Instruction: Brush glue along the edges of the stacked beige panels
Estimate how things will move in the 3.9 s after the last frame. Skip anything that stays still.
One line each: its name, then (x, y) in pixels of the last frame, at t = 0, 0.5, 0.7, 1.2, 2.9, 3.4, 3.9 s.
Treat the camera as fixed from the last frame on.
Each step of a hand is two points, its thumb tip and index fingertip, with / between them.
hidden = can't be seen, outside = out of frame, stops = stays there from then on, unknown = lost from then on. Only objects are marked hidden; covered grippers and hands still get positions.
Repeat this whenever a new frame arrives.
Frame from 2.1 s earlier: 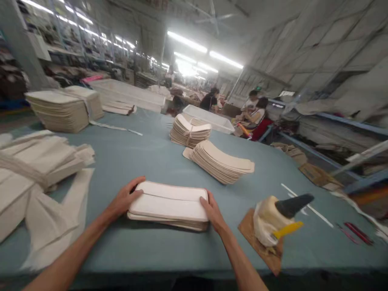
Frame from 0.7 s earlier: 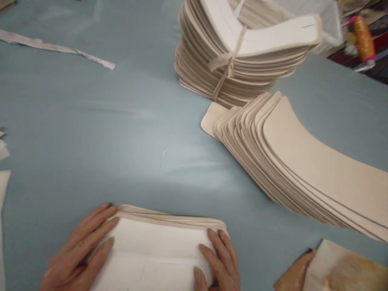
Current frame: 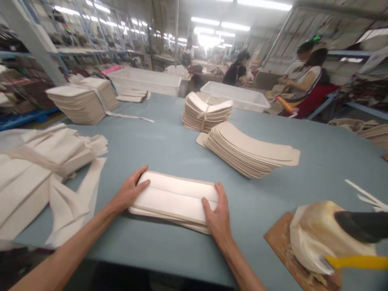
stack of white-faced beige panels: (175, 201) (173, 203) (173, 202) (177, 201) (198, 205) (189, 200) (188, 204)
left hand: (151, 180)/(148, 168) (142, 188)/(147, 172) (143, 191)/(142, 168) (140, 223)/(162, 182) (152, 189)/(153, 177) (141, 184)/(147, 176) (67, 218)/(81, 203)
right hand: (207, 198)/(216, 186) (206, 196)/(214, 184) (206, 196)/(215, 184) (207, 195)/(212, 183) (227, 201)/(235, 193) unknown

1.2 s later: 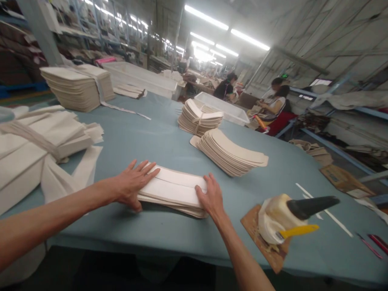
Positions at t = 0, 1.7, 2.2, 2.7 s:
stack of white-faced beige panels: (173, 190) (191, 194) (186, 186) (186, 190)
left hand: (138, 207)/(160, 172) (152, 177)/(151, 168) (143, 171)/(146, 166) (64, 198)/(77, 186)
right hand: (199, 186)/(203, 177) (216, 190)/(220, 186) unknown

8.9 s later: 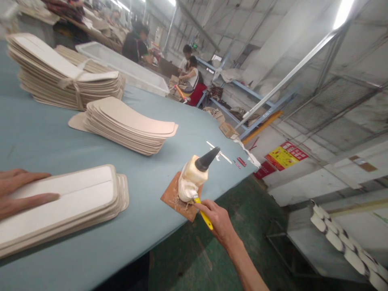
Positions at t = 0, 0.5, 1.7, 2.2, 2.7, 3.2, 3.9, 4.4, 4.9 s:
yellow-handled glue brush: (202, 212) (242, 217) outside outside outside outside outside (100, 176) (119, 168)
right hand: (204, 213)/(192, 204) (237, 213)/(235, 211) outside outside/(5, 196) outside outside outside (91, 171)/(98, 179) (108, 162)/(115, 171)

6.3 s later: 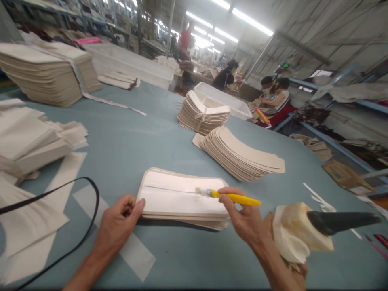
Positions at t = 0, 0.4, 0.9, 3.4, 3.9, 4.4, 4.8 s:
yellow-handled glue brush: (227, 196) (188, 191) (168, 181) (292, 223) (307, 262) outside outside
right hand: (222, 195)/(218, 195) (184, 190)/(180, 193) (167, 177)/(163, 181) (302, 222)/(286, 220) (325, 280)/(308, 271) unknown

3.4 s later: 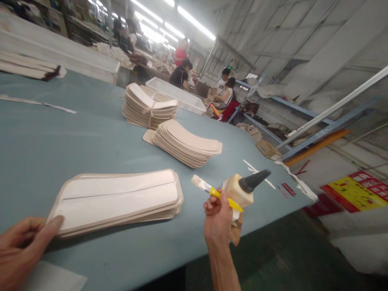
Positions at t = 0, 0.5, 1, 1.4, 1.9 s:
yellow-handled glue brush: (217, 194) (218, 220) (177, 264) outside outside
translucent white strip: (55, 278) (55, 278) (55, 278) (55, 278) (20, 276)
right hand: (221, 191)/(215, 193) (225, 228)/(220, 227) unknown

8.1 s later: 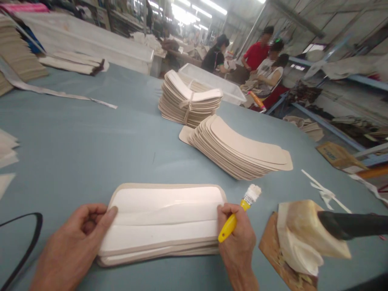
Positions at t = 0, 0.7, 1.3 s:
yellow-handled glue brush: (238, 214) (247, 217) (254, 213)
translucent white strip: (167, 214) (172, 215) (176, 215)
right hand: (222, 209)/(222, 212) (224, 212)/(225, 217) (229, 206)/(233, 213)

